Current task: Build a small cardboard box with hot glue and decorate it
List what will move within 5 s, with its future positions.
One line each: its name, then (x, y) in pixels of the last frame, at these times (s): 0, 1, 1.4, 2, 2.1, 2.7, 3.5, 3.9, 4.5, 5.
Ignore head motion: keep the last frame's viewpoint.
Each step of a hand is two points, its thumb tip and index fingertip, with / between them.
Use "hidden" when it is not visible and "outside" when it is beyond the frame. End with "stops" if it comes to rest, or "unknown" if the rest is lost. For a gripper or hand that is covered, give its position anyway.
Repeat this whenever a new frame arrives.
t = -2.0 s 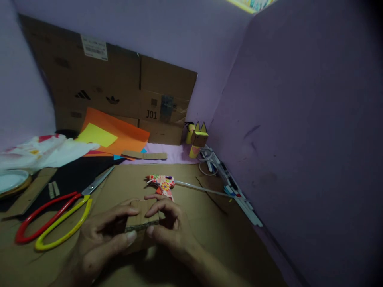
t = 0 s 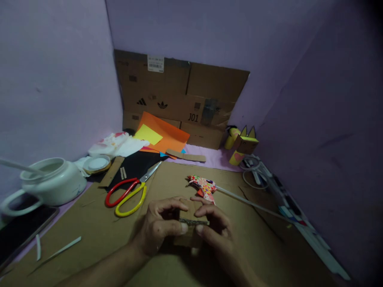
small cardboard box: (193, 223) (193, 224) (191, 225) (185, 213) (185, 211) (192, 224) (191, 220) (198, 222) (197, 230) (198, 226)
left hand: (183, 232)/(189, 212) (186, 232)/(190, 213) (183, 223)/(186, 207) (179, 211)/(179, 198) (180, 210)/(180, 198) (189, 224)/(189, 211) (184, 223)/(186, 206) (194, 227)/(198, 207) (191, 233)/(196, 215) (192, 235)/(197, 217)
right hand: (197, 228)/(197, 219) (198, 228)/(197, 219) (199, 229)/(195, 207) (223, 204)/(216, 213) (216, 204)/(211, 213) (207, 217)/(203, 220) (193, 228)/(194, 202) (197, 222)/(197, 209) (196, 228)/(197, 216) (197, 230)/(197, 216)

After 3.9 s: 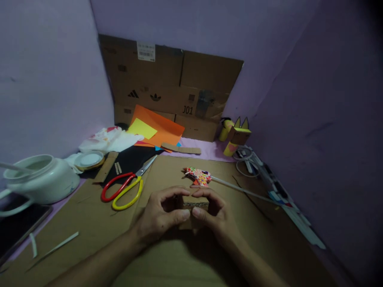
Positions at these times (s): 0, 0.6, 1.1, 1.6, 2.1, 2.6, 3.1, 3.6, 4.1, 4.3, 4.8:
small cardboard box: (194, 210) (194, 217) (194, 213) (195, 213) (194, 215) (185, 201) (191, 197) (196, 196) (189, 195) (194, 196) (186, 199)
left hand: (191, 215)/(194, 196) (189, 221)/(193, 204) (189, 222)/(193, 205) (188, 223)/(194, 206) (187, 226)/(192, 207) (178, 205)/(179, 190) (188, 203)/(182, 182) (190, 214)/(183, 176) (191, 213)/(179, 191) (192, 215)/(181, 187) (187, 210)/(182, 180)
right hand: (194, 210)/(194, 199) (193, 216)/(194, 205) (194, 218)/(194, 205) (194, 218)/(194, 207) (194, 222)/(194, 207) (193, 224)/(199, 177) (183, 218)/(195, 180) (208, 219)/(195, 179) (190, 215)/(195, 179) (197, 213)/(196, 180) (201, 203)/(193, 185)

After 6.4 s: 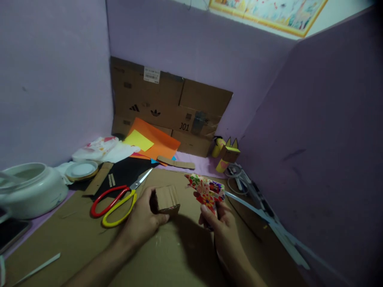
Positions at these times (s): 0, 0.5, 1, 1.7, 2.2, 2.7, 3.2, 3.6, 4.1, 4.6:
small cardboard box: (166, 200) (162, 198) (159, 196) (162, 195) stops
floral hot glue gun: (207, 191) (210, 199) (199, 211) (198, 214) (199, 214) (200, 212) (203, 211) (204, 209) stops
left hand: (167, 214)/(163, 192) (166, 204)/(163, 186) (168, 204)/(161, 187) (167, 206)/(158, 185) stops
right hand: (201, 203)/(201, 202) (204, 216)/(207, 220) (196, 228)/(191, 213) (195, 231)/(189, 220) (197, 232)/(191, 226) (199, 231)/(194, 228) (201, 226)/(196, 225) (202, 225)/(198, 223) (203, 223)/(198, 221) (204, 223)/(200, 220)

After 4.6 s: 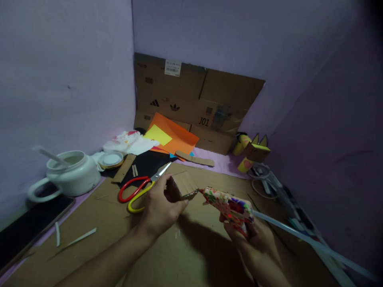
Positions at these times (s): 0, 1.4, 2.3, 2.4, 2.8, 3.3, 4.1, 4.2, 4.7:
small cardboard box: (181, 187) (197, 204) (204, 210) (204, 210) (206, 210) (208, 211) (205, 209) (205, 210) (206, 212)
floral hot glue gun: (230, 207) (212, 186) stops
left hand: (187, 199)/(178, 177) (198, 217)/(197, 191) (206, 223)/(203, 197) (207, 224)/(204, 198) (207, 224)/(209, 205) (209, 224)/(205, 199) (206, 214)/(206, 202) (207, 215)/(207, 203) (208, 220)/(209, 200)
right hand: (227, 223)/(222, 219) (218, 187)/(217, 193) (209, 231)/(206, 191) (209, 229)/(206, 192) (207, 225)/(208, 195) (211, 226)/(211, 194) (212, 215)/(217, 185) (212, 216)/(217, 185) (215, 219)/(220, 187)

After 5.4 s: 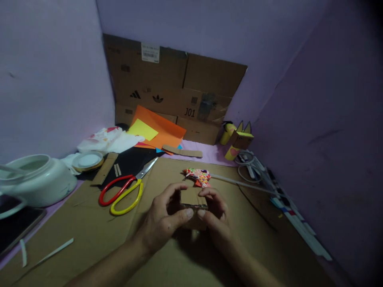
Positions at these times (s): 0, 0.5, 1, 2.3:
left hand: (192, 210)/(187, 187) (191, 208)/(186, 191) (190, 208)/(187, 196) (183, 207)/(186, 192)

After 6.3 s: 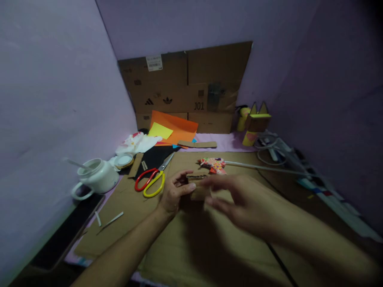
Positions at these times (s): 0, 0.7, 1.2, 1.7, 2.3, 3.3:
small cardboard box: (198, 186) (207, 186) (212, 182) (210, 186) (209, 188) (209, 190)
left hand: (196, 185)/(193, 171) (209, 192)/(206, 170) (212, 190)/(213, 173) (209, 193)/(213, 176) (204, 194)/(205, 176) (203, 195)/(203, 183)
right hand: (209, 193)/(207, 185) (211, 189)/(210, 175) (214, 189)/(215, 176) (213, 192)/(214, 180) (213, 194)/(214, 182) (213, 195)/(212, 185)

